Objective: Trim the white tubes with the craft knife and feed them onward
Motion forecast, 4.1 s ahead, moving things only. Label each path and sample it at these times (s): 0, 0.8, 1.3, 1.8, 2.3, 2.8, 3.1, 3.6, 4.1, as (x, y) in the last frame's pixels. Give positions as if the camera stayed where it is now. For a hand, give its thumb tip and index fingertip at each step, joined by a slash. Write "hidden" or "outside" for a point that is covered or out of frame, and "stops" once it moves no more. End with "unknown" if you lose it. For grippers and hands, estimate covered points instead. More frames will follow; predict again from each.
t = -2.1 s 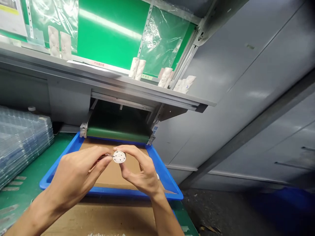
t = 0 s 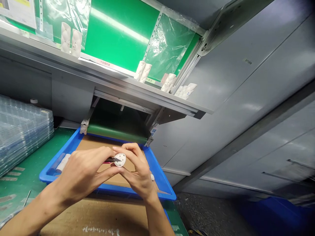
left hand: (119, 164)/(115, 158) (116, 162)/(109, 155) (117, 164)/(111, 160) (118, 165)/(109, 162) (120, 163)/(110, 162) (119, 161)/(106, 161) (117, 160)/(104, 163) (117, 162)/(106, 166) (116, 161)/(102, 165)
right hand: (113, 164)/(113, 147) (118, 165)/(116, 152) (117, 164)/(119, 151) (116, 165)/(119, 153) (116, 167)/(119, 152) (119, 158)/(121, 149) (120, 157)/(122, 149) (119, 158)/(123, 149) (120, 161)/(116, 145)

